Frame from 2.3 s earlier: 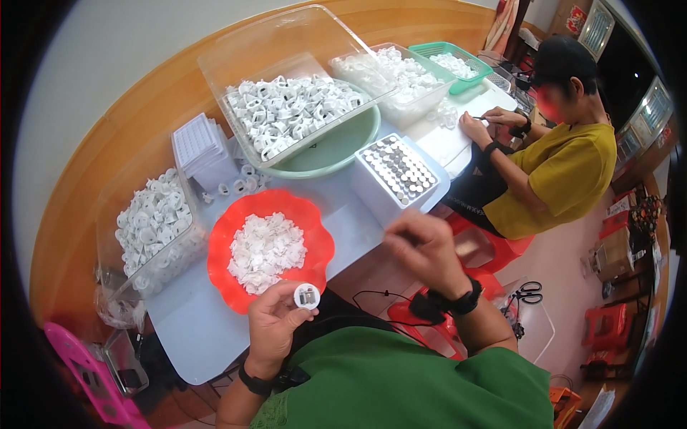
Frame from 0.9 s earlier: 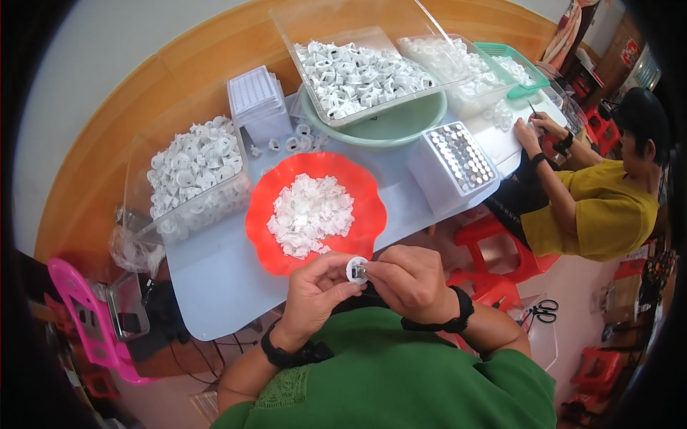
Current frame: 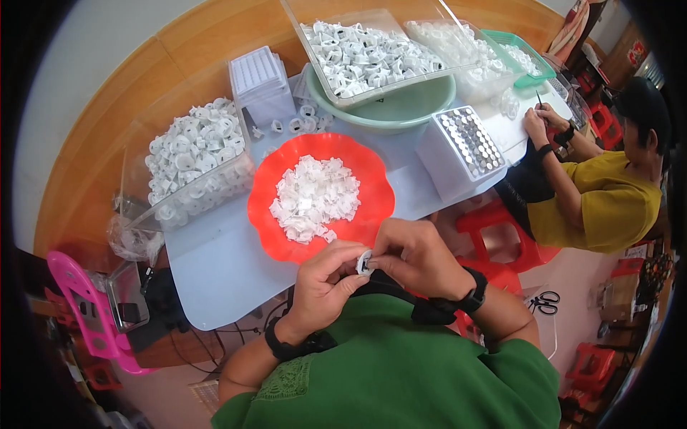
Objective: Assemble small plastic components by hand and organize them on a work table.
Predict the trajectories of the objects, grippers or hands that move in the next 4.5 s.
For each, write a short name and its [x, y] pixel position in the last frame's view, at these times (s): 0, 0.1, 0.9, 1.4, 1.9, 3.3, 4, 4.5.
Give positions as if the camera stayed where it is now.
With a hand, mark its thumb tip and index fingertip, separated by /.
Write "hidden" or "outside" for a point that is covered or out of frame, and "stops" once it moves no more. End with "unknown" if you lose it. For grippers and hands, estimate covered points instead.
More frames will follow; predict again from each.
round white plastic housing: [364, 263] [366, 262] [364, 266] [325, 253] [276, 251] [315, 248] stops
left hand: [365, 277]/[369, 252] [366, 276]/[370, 251] [374, 278]/[371, 255] [330, 268]/[326, 243] [279, 261]/[273, 237] [315, 259]/[315, 233] stops
right hand: [376, 264]/[384, 253] [374, 263]/[383, 246] [381, 267]/[384, 263] [366, 254]/[355, 243] [360, 202]/[355, 201] [343, 215]/[341, 216] [344, 225]/[335, 220] [333, 224]/[332, 216]

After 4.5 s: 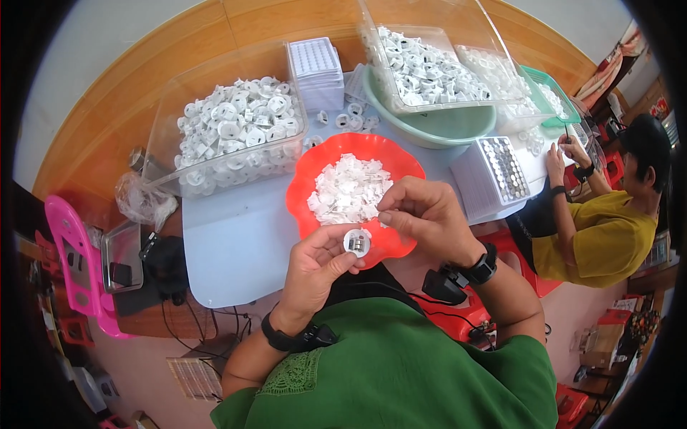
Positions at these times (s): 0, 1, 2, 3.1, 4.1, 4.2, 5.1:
small white plastic cover: [383, 221] [373, 242] [363, 258] [358, 253] hidden hidden hidden
left hand: [356, 254]/[357, 228] [351, 256]/[352, 226] [354, 268]/[360, 238] [354, 265]/[356, 234] [352, 252]/[359, 231] [351, 252]/[358, 230] [260, 161]/[259, 137]
right hand: [383, 220]/[384, 212] [383, 248]/[372, 237] [371, 254]/[374, 248] [373, 249]/[370, 244] [366, 248]/[375, 247] [365, 247]/[374, 245] [516, 210]/[519, 205]

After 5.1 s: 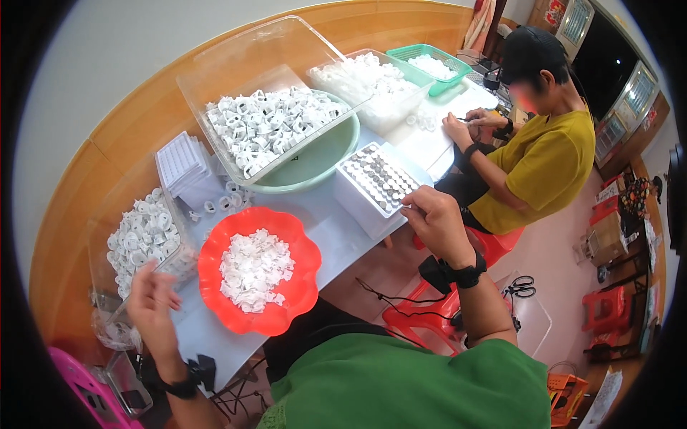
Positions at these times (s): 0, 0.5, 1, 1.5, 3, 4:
round white plastic housing: hidden hidden hidden hidden [255, 299] [293, 311]
left hand: [161, 281]/[154, 262] [235, 318]/[231, 308] [225, 323]/[220, 312] [226, 328]/[215, 314] [252, 300]/[251, 288] [286, 320]/[289, 294]
right hand: [406, 211]/[408, 204] [311, 289]/[308, 278] [232, 275]/[233, 260] [257, 116]/[260, 109] [268, 294]/[259, 288] [302, 307]/[300, 293]

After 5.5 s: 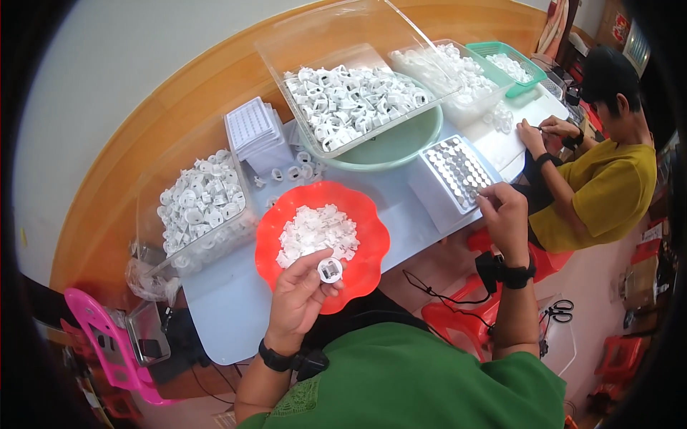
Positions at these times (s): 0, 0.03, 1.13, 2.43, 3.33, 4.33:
round white plastic housing: [330, 270] [330, 270] [342, 274] [340, 279] [342, 279] [354, 283]
left hand: [312, 272]/[325, 250] [313, 272]/[326, 251] [328, 273]/[341, 259] [329, 279]/[341, 268] [330, 279]/[343, 267] [344, 281]/[356, 273]
right hand: [482, 199]/[485, 196] [483, 199]/[486, 197] [397, 274]/[396, 266] [408, 266]/[413, 257] [477, 197]/[480, 192] [365, 286]/[363, 280]

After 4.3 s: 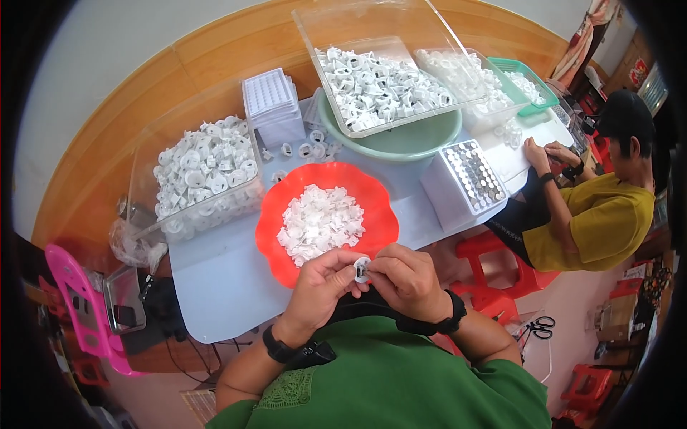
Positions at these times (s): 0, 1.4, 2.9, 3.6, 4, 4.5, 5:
round white plastic housing: [362, 269] [363, 274] [309, 236] [279, 246] [288, 251] [290, 253] [303, 245]
left hand: [353, 266]/[365, 260] [355, 270]/[366, 263] [296, 238]/[310, 224] [263, 246]/[282, 234] [272, 250]/[290, 239] [274, 254]/[293, 241] [290, 245]/[307, 232]
right hand: [373, 273]/[375, 266] [368, 275]/[378, 268] [388, 107]/[393, 106] [367, 201]/[364, 200] [363, 195]/[364, 197] [361, 192]/[363, 194] [345, 225]/[345, 228]

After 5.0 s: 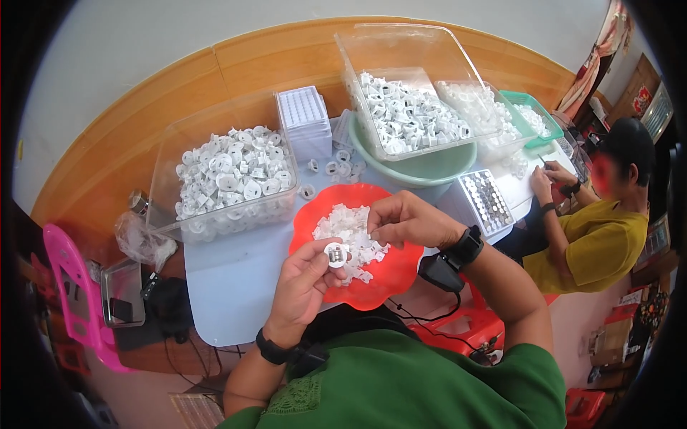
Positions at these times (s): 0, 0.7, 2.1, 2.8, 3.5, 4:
round white plastic housing: [335, 255] [344, 259] [362, 266] [363, 270] stops
small white plastic cover: [371, 236] [357, 256] [366, 267] [368, 272] stops
left hand: [323, 254]/[339, 243] [349, 261]/[352, 247] [352, 266]/[363, 255] [363, 282]/[365, 255] [359, 284]/[365, 260] [362, 284]/[367, 260]
right hand: [376, 239]/[376, 241] [365, 260]/[363, 256] [378, 270]/[379, 266] [377, 270]/[383, 268] [375, 276]/[379, 271] [381, 276]/[381, 271]

